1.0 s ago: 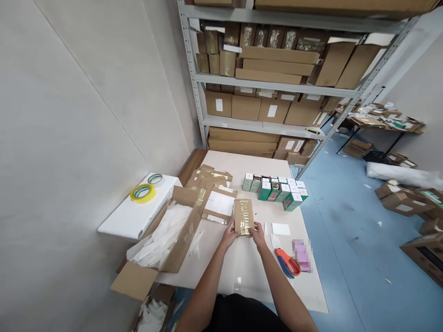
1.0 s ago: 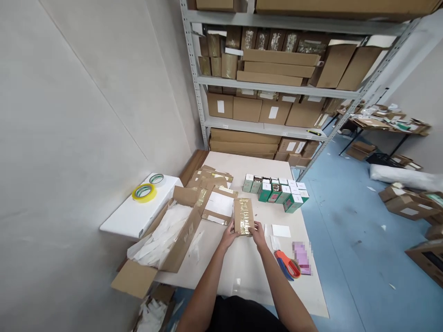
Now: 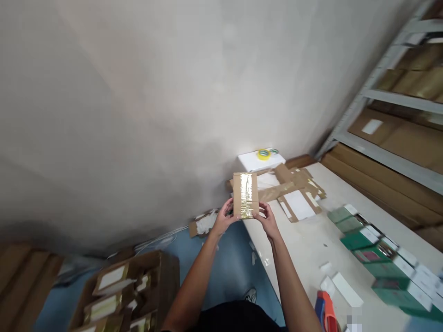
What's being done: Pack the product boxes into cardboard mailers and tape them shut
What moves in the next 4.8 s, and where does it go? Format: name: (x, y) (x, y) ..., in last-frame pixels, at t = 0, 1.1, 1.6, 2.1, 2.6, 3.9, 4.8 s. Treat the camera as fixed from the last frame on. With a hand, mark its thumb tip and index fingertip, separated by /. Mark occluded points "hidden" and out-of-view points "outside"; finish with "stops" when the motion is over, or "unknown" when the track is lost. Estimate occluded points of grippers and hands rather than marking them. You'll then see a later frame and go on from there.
orange and blue tape dispenser: (327, 313) (327, 313) (327, 313) (327, 313) (327, 313) (315, 304) (345, 268)
right hand: (253, 214)/(257, 204) (39, 283)/(52, 267) (128, 240)/(134, 229) (252, 211)/(255, 205) (319, 217)/(320, 213) (311, 300)/(313, 303) (346, 278)/(345, 274)

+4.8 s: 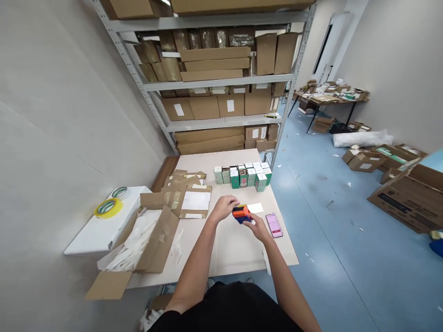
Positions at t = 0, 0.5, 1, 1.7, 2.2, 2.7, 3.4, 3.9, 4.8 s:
orange and blue tape dispenser: (242, 214) (223, 211) (181, 203) (115, 233) (104, 236) (102, 231) stops
left hand: (239, 201)/(240, 205) (207, 205)/(207, 194) (115, 220)/(112, 210) (15, 295)/(9, 286) (52, 261)/(55, 251) (148, 213)/(153, 206) (208, 198)/(211, 193) (253, 187)/(253, 179) (251, 185)/(251, 179)
right hand: (244, 222)/(244, 219) (221, 216)/(222, 216) (170, 213)/(176, 211) (104, 241)/(106, 237) (98, 235)/(96, 227) (170, 212)/(173, 205) (236, 198)/(240, 192) (264, 184)/(267, 177) (258, 186)/(256, 179)

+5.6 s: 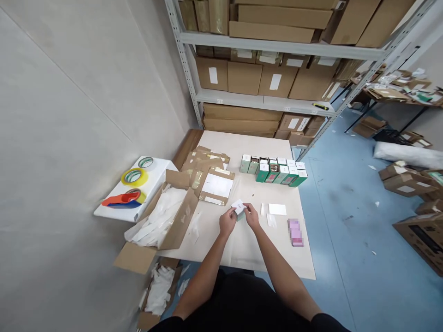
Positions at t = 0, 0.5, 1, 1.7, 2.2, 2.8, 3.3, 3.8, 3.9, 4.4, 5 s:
small green and white product box: (238, 209) (233, 218) (228, 220) (226, 222) (226, 222) (226, 220) (225, 223) (222, 223) (222, 223) (223, 222) (224, 229)
light green can-shaped tumbler: hidden hidden hidden hidden hidden (225, 220) (225, 220) (225, 220) (223, 219) (224, 199) (226, 212)
left hand: (234, 214)/(236, 208) (228, 220)/(229, 209) (224, 225)/(228, 218) (225, 224)/(223, 220) (223, 213)/(222, 208) (223, 225)/(226, 211) (224, 229)/(226, 214) unknown
right hand: (245, 209)/(242, 205) (238, 216)/(240, 219) (232, 219)/(232, 219) (227, 233)/(231, 218) (226, 233)/(232, 219) (231, 218)/(233, 218) (231, 219)/(232, 217) (222, 223)/(227, 220) (222, 219)/(229, 216) (224, 188)/(236, 184) (227, 193)/(238, 188)

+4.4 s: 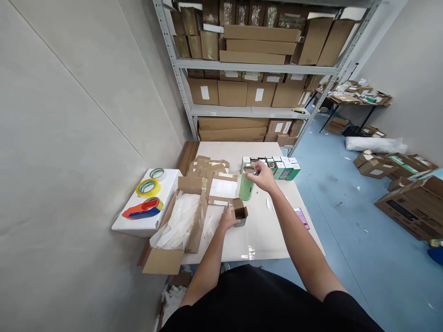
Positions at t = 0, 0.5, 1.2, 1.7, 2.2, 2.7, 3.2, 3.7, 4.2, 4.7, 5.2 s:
light green can-shaped tumbler: (246, 184) (250, 193) (258, 187) (260, 187) (257, 185) (256, 185) (253, 191) (241, 202) (241, 212) (239, 215) hidden
left hand: (240, 222)/(230, 202) (261, 187)/(246, 162) (268, 179)/(245, 156) (269, 179)/(245, 155) (268, 178)/(244, 156) (267, 179)/(244, 158) (261, 185)/(246, 165) (243, 200)/(243, 186) (241, 216)/(245, 205) (229, 212)/(230, 208) (235, 215)/(237, 210)
right hand: (246, 175)/(254, 171) (251, 176)/(256, 174) (261, 199)/(267, 175) (261, 201)/(267, 175) (260, 203)/(268, 176) (257, 201)/(269, 176) (254, 203)/(264, 178) (249, 211)/(250, 200) (246, 214)/(245, 220) (245, 216)/(245, 220) (243, 224)/(241, 218)

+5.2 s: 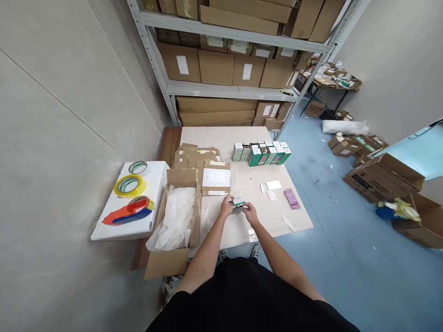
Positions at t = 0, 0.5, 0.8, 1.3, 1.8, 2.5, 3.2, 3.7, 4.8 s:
orange and blue tape dispenser: (130, 211) (130, 211) (130, 211) (130, 211) (130, 211) (130, 211) (130, 211) (136, 212) (270, 201)
small green and white product box: (237, 206) (239, 206) (238, 205) (233, 204) (230, 201) stops
left hand: (234, 204)/(235, 199) (234, 208)/(237, 202) (235, 210)/(238, 202) (232, 209)/(233, 199) (229, 208)/(227, 195) (223, 208)/(215, 202) (134, 249)/(123, 240) (98, 270)/(89, 261) (226, 199)/(216, 191)
right hand: (243, 212)/(241, 206) (244, 206)/(243, 203) (244, 209)/(242, 205) (240, 209)/(236, 201) (237, 209)/(231, 198) (240, 207)/(236, 204) (151, 218)/(145, 212) (142, 218)/(136, 216) (272, 205)/(275, 207)

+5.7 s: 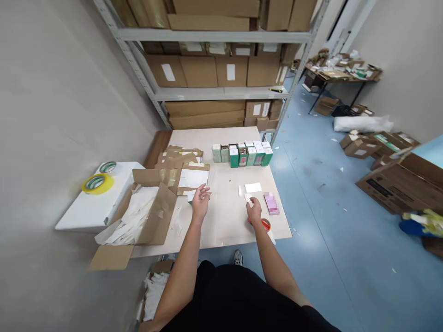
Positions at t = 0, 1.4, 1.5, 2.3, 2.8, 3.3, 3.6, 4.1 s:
flat cardboard mailer with white label: (187, 179) (183, 179) (184, 180) (179, 168) (187, 170) (188, 166) (185, 162) (197, 155)
left hand: (209, 193)/(206, 184) (173, 172)/(172, 170) (173, 172)/(171, 170) (171, 160)/(170, 156) (179, 168)/(179, 164) (183, 165)/(183, 163) (184, 162)/(184, 158) unknown
right hand: (249, 203)/(249, 199) (199, 179)/(204, 174) (201, 181)/(206, 175) (203, 163)/(207, 160) unknown

